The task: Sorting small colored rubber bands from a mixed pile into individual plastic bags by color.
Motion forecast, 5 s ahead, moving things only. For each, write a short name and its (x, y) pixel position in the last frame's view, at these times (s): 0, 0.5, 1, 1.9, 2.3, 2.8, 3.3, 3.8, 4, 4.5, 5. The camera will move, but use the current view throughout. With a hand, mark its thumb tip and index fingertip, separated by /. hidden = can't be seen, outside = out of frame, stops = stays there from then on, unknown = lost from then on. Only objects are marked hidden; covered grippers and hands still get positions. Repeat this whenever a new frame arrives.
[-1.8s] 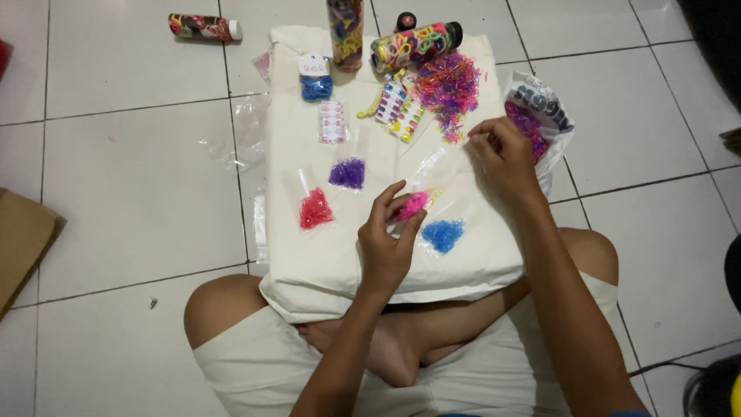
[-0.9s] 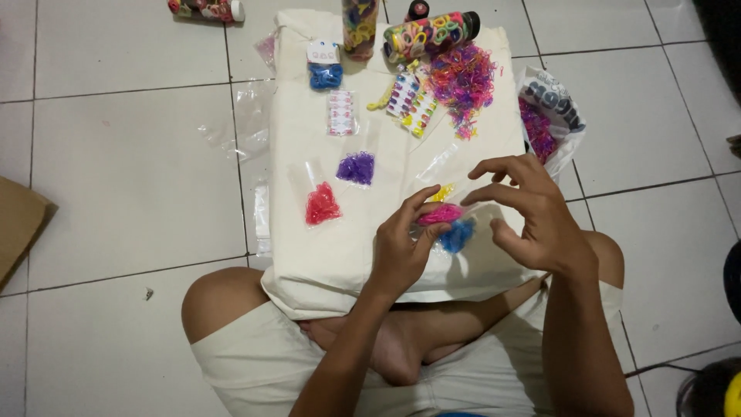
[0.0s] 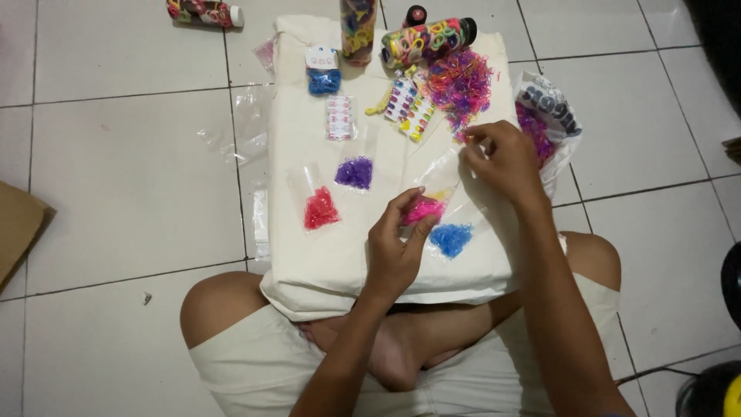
clear bag of pink rubber bands: (424, 210) (422, 208) (418, 205) (405, 214) (405, 214) (409, 219) (397, 212) (396, 215) (395, 215) (395, 215) (404, 222)
small pink rubber band: hidden (472, 144) (476, 148) (474, 156) (478, 158) (437, 195) (410, 300) (410, 300) (410, 300) (430, 271) (453, 237)
left hand: (435, 218)/(421, 190) (431, 214)/(416, 188) (426, 212)/(411, 189) (419, 221)/(399, 187) (418, 226)/(394, 186) (422, 233)/(403, 191) (410, 221)/(391, 189) (407, 225)/(387, 190) (405, 225)/(387, 191) (406, 224)/(387, 191) (415, 233)/(398, 198)
right hand: (470, 150)/(469, 135) (475, 151)/(474, 146) (483, 152)/(484, 148) (479, 161)/(478, 162) (481, 163)/(482, 162) (443, 193)/(438, 195) (459, 216)/(460, 206) (434, 344)/(430, 339) (418, 323)/(422, 311) (417, 295)/(421, 302) (453, 235)/(457, 230)

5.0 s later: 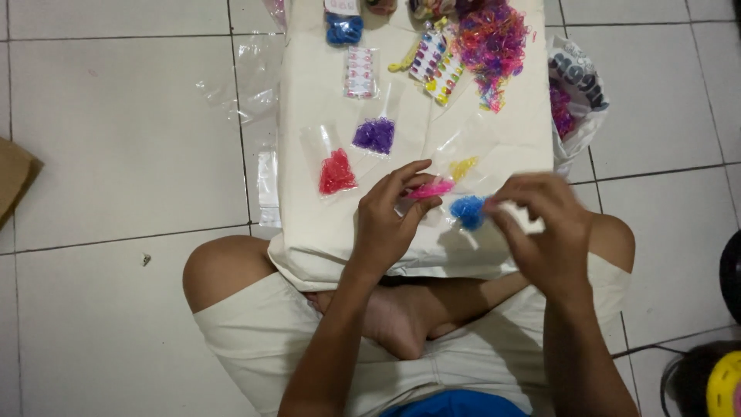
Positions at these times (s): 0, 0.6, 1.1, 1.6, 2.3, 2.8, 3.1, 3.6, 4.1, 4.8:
clear bag of pink rubber bands: (432, 188) (434, 194) (430, 188) (425, 185) (415, 177) (407, 176) (407, 176) (407, 176) (407, 176) (417, 171)
small red rubber band: hidden hidden hidden (494, 109) (503, 126) (502, 132) (503, 129) (503, 122) hidden hidden
left hand: (443, 200)/(428, 162) (447, 207)/(439, 168) (443, 200)/(435, 170) (439, 195)/(431, 168) (421, 175)/(411, 145) (407, 173)/(412, 147) (407, 175)/(413, 147) (410, 176)/(417, 148) (451, 188)/(447, 175) (433, 173)/(416, 145)
right hand: (485, 204)/(491, 199) (469, 219)/(456, 196) (526, 142)/(516, 132) (496, 120)/(498, 114) (512, 125)/(508, 119) (509, 137)/(514, 128) (515, 137)/(519, 133) (517, 132)/(510, 115) (509, 126)/(508, 125) (515, 122)/(509, 122)

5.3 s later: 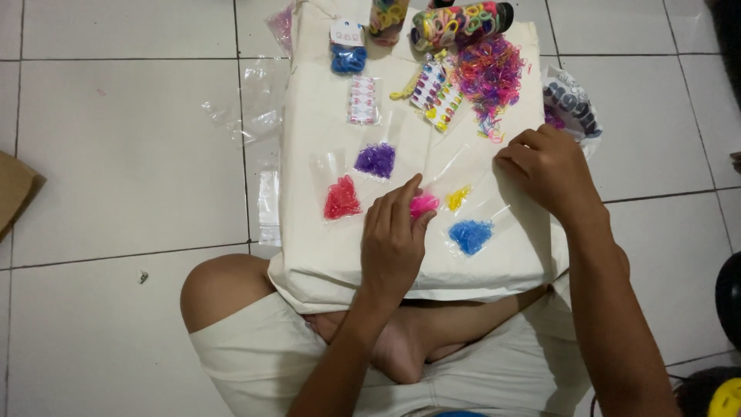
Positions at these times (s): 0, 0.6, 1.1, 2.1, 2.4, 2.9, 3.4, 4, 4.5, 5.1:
clear bag of pink rubber bands: (423, 205) (404, 201) stops
clear bag of red rubber bands: (340, 197) (340, 197) (333, 191) (404, 208) (405, 210) (402, 213) (381, 207) (349, 202) (345, 196) (345, 196)
small red rubber band: hidden (489, 141) (479, 135) (435, 197) (436, 202) hidden hidden hidden hidden hidden
left hand: (439, 210)/(421, 175) (439, 210)/(401, 170) (350, 184)/(330, 181) (415, 221)/(404, 190) (412, 221)/(402, 188) (417, 223)/(408, 189) (403, 210)/(390, 181) (350, 195)/(315, 158) (381, 192)/(384, 179) (418, 209)/(401, 197)
right hand: (502, 158)/(502, 155) (493, 143)/(491, 143) (487, 145)/(479, 147) (444, 195)/(436, 194) (442, 199)/(436, 196) (427, 233)/(423, 218) (501, 150)/(501, 129) (513, 147)/(508, 143) (514, 152)/(511, 151) (505, 155)/(504, 150)

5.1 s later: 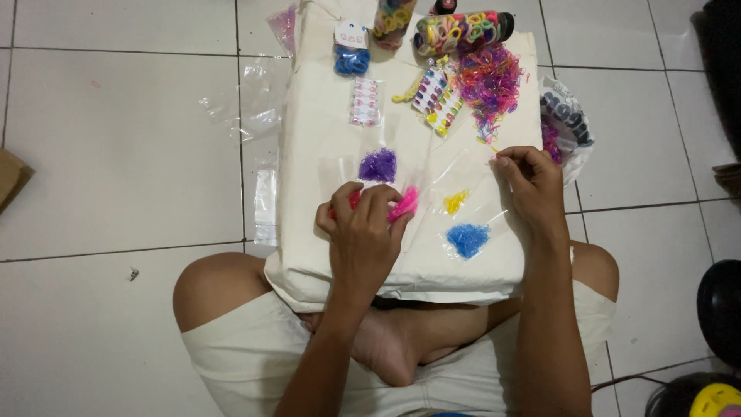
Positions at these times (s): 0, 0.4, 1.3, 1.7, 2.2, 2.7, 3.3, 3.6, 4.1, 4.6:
clear bag of pink rubber bands: (404, 205) (406, 207) (408, 212) (408, 212) (399, 215) (400, 217) (400, 217) (400, 217) (400, 215) (416, 216)
left hand: (414, 213)/(398, 201) (410, 212)/(400, 199) (417, 215)/(414, 193) (414, 218)/(415, 195) (410, 212)/(404, 182) (411, 215)/(405, 183) (411, 214)/(404, 183) (411, 213)/(405, 183) (409, 210)/(403, 182) (426, 224)/(420, 198)
right hand: (497, 162)/(496, 157) (484, 166)/(485, 162) (427, 225)/(421, 209) (420, 227)/(418, 204) (484, 147)/(494, 141) (499, 154)/(498, 154) (510, 153)/(502, 153) (517, 153)/(504, 144) (510, 146)/(511, 148) (488, 164)/(485, 161)

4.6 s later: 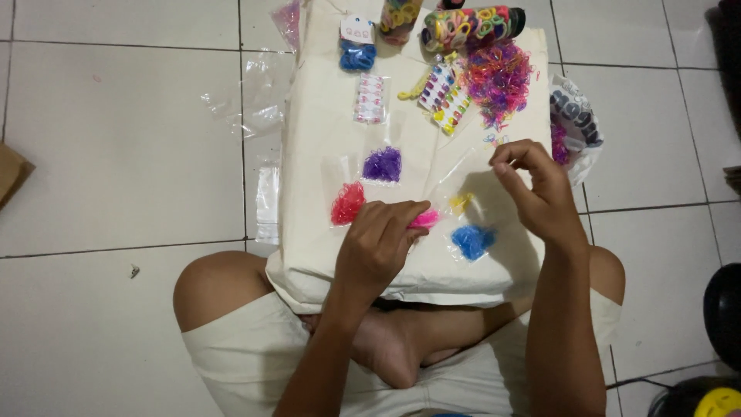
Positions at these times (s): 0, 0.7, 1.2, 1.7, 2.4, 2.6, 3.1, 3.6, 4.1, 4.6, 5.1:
clear bag of pink rubber bands: (424, 219) (419, 219) (407, 218) stops
clear bag of yellow rubber bands: (461, 203) (461, 203) (461, 203) (461, 203) (461, 203) (461, 203) (461, 203) (464, 204) (462, 236) (446, 246) (443, 249)
left hand: (433, 227)/(428, 200) (429, 226)/(423, 197) (422, 214)/(415, 186) (417, 212)/(412, 184) (415, 207)/(409, 192) (434, 220)/(429, 204) (446, 240)/(442, 211) (446, 242)/(443, 214) (452, 240)/(439, 200) (440, 236)/(440, 214) (442, 242)/(445, 217)
right hand: (498, 166)/(494, 163) (459, 200)/(454, 201) (512, 160)/(520, 151) (513, 153)/(514, 155) (512, 160)/(508, 152) (506, 161)/(505, 159) (487, 169)/(487, 166) (478, 176)/(477, 174) (481, 209)/(479, 208) (495, 209)/(494, 209) (476, 220)/(472, 223)

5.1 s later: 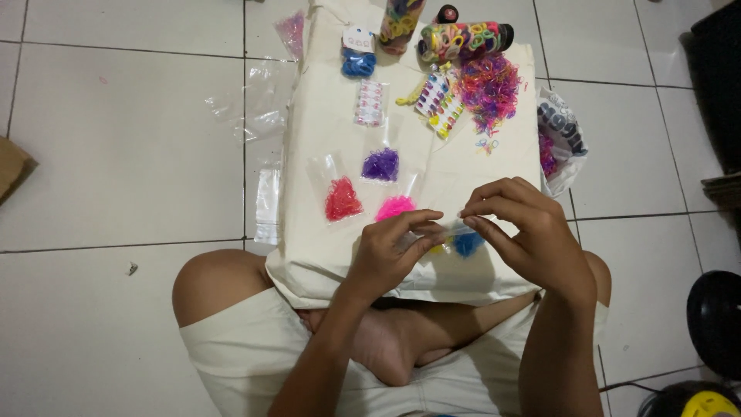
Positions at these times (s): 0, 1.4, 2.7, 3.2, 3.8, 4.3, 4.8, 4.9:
clear bag of yellow rubber bands: (439, 241) (445, 223) (441, 214) (447, 202) stops
clear bag of blue rubber bands: (468, 241) (468, 241) (468, 241) (471, 237) (476, 235) (487, 238) (453, 250) (454, 249)
left hand: (438, 240)/(440, 216) (432, 230)/(437, 211) (428, 225)/(433, 200) (467, 252)/(463, 207) (457, 250)/(448, 223) (468, 260)/(461, 215) (456, 264)/(458, 236) (454, 261)/(456, 235)
right hand: (470, 218)/(466, 220) (483, 147)/(483, 140) (482, 166)/(482, 163) (507, 216)/(505, 212) (507, 233)/(493, 223) (514, 245)/(512, 231) (494, 188)/(494, 178) (481, 186)/(484, 172)

